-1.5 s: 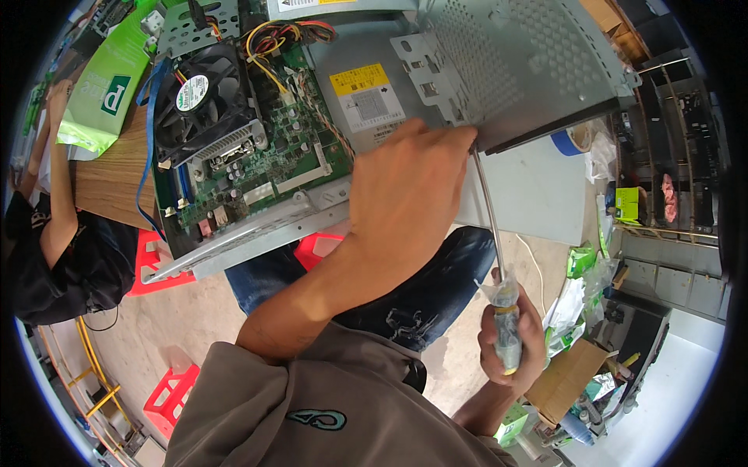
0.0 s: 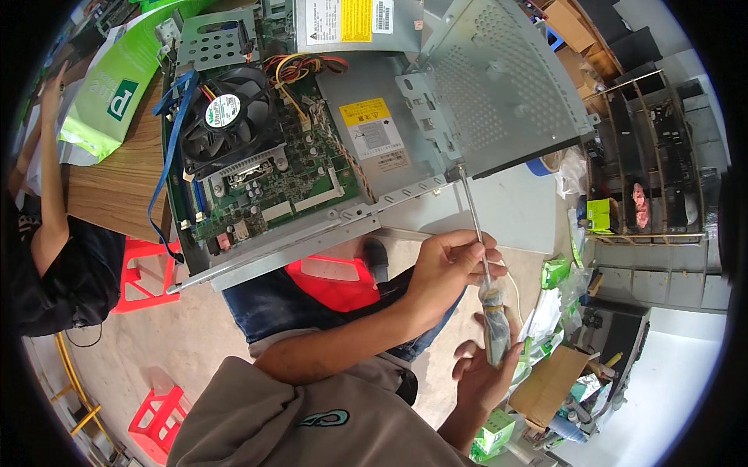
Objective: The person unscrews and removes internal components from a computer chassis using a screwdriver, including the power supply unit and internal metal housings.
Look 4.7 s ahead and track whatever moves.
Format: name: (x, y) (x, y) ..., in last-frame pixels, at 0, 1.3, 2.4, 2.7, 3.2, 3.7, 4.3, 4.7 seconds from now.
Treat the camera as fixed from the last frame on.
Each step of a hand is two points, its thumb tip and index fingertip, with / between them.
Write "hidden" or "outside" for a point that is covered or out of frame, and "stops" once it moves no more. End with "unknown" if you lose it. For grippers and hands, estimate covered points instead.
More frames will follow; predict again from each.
left hand: (484, 243)/(493, 247) (491, 244)/(497, 233) (493, 240)/(502, 229) (493, 240)/(502, 228) (490, 244)/(491, 235) (487, 232)/(495, 223) stops
right hand: (523, 344)/(502, 316) (492, 339)/(521, 333) (516, 341)/(509, 314) (515, 339)/(508, 313) (481, 332)/(501, 325) (485, 334)/(505, 324) (488, 329)/(522, 324) (485, 328)/(518, 316)

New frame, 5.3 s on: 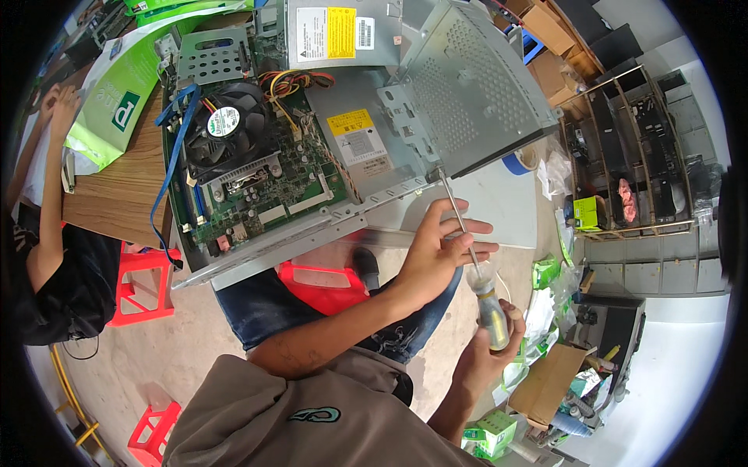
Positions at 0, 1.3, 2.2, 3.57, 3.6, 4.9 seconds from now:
long screwdriver with plastic-wrapped handle: (480, 279) (468, 286) (539, 245) (546, 241) (546, 241) (472, 174)
perforated metal drive cage: (467, 93) (467, 93) (467, 93) (467, 93) (467, 93) (513, 80)
left hand: (471, 231)/(469, 205) (469, 222)/(472, 200) (465, 264)/(475, 229) (462, 77)/(530, 60) (466, 73)/(539, 61) (503, 67)/(532, 23)
right hand: (489, 323)/(507, 306) (489, 324)/(486, 304) (549, 273)/(550, 264) (550, 266)/(553, 255) (550, 267)/(553, 256) (464, 188)/(490, 159)

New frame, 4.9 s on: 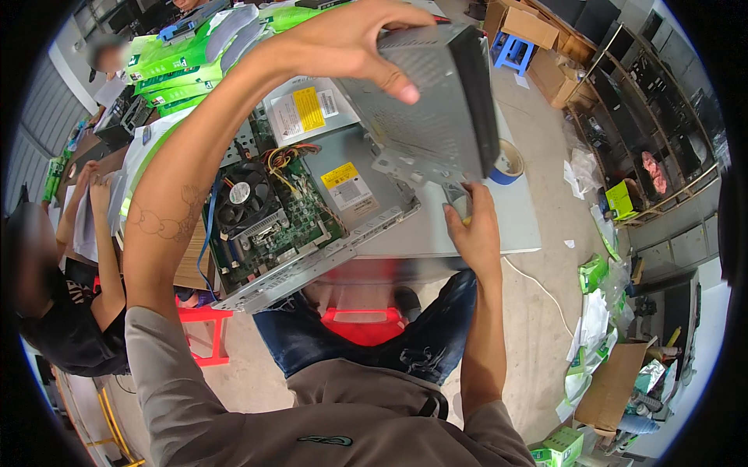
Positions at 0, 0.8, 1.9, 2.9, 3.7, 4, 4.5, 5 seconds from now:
long screwdriver with plastic-wrapped handle: (456, 194) (504, 177) (500, 172) (445, 175) stops
perforated metal drive cage: (423, 105) (441, 91) (443, 62) (423, 74) stops
left hand: (408, 100)/(432, 46) (443, 104)/(462, 84) (438, 64)/(459, 52) (302, 199)/(310, 190) (313, 172)/(313, 167) (300, 181)/(308, 171) (304, 176)/(310, 164) (290, 184)/(292, 176)
right hand: (452, 209)/(468, 175) (490, 203)/(524, 190) (486, 205)/(514, 191) (453, 204)/(469, 179) stops

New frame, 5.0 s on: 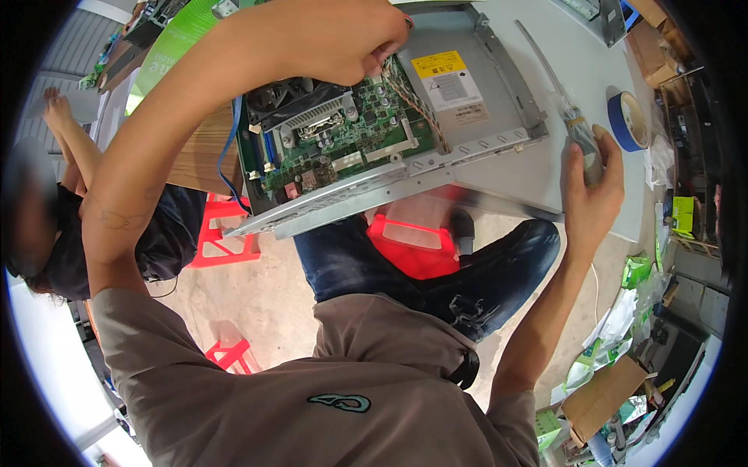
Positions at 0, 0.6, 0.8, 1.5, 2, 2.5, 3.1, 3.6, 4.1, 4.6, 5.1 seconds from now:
left hand: (366, 62)/(370, 51) (362, 69)/(377, 58) (365, 73)/(378, 61) (372, 73)/(377, 67) (381, 76)/(381, 67) (390, 75)/(386, 64) (382, 75)/(381, 63) (378, 66)/(378, 56) (450, 43)/(443, 33) outside outside

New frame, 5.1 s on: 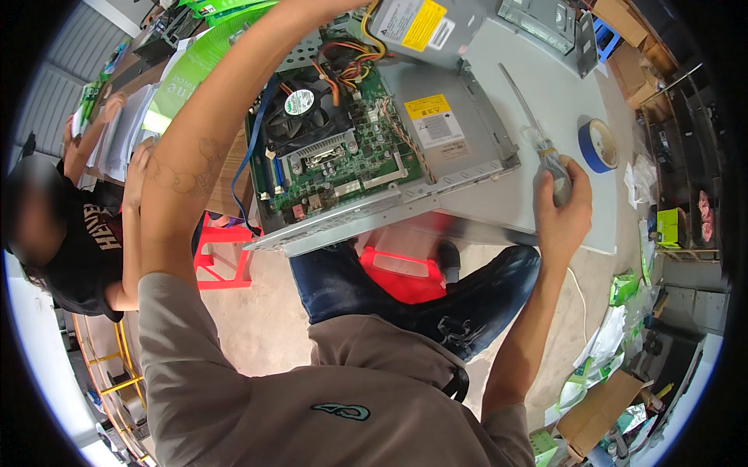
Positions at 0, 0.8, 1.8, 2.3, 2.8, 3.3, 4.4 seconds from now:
gray power supply with yellow label and cables: (429, 26) (601, 74) (643, 307) (595, 290) (539, 261) (506, 207) (486, 218)
open computer chassis with motherboard: (372, 126) (372, 126) (370, 87) (382, 46) (388, 36) (384, 44) (384, 44)
right hand: (550, 174)/(567, 160) (626, 125)/(615, 83) (626, 381)/(656, 322) (599, 366)/(621, 318) (520, 346)/(651, 299) (482, 272)/(563, 247) (524, 286)/(577, 205)

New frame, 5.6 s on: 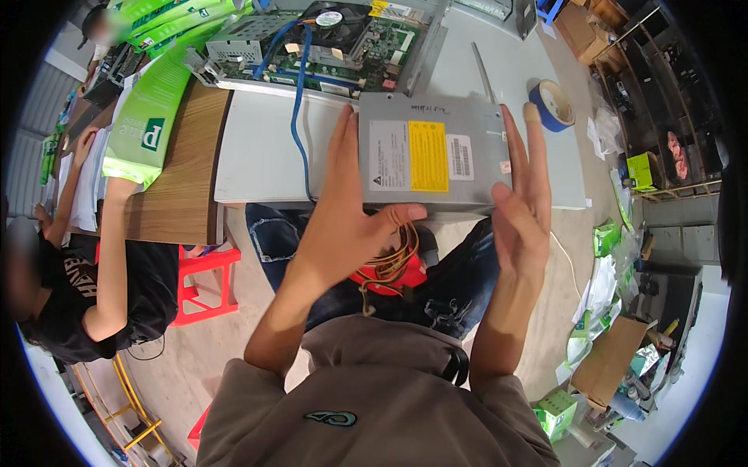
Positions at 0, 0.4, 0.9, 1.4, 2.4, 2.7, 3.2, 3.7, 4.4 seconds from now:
gray power supply with yellow label and cables: (434, 154) (433, 155) (430, 161) (431, 173) (441, 215) (448, 215) (444, 219) (476, 182) (425, 165)
left hand: (428, 219)/(360, 111) (423, 227)/(357, 111) (409, 234)/(350, 112) (401, 194)/(360, 94) (485, 226)/(475, 191) (485, 257)/(463, 206) (459, 279)/(442, 247) (346, 198)/(370, 185) (372, 161)/(343, 90)
right hand: (494, 186)/(525, 114) (472, 210)/(537, 140) (460, 237)/(543, 161) (421, 249)/(507, 193) (443, 269)/(450, 211) (496, 234)/(457, 195) (453, 306)/(481, 187) (448, 291)/(568, 171) (432, 255)/(506, 164)

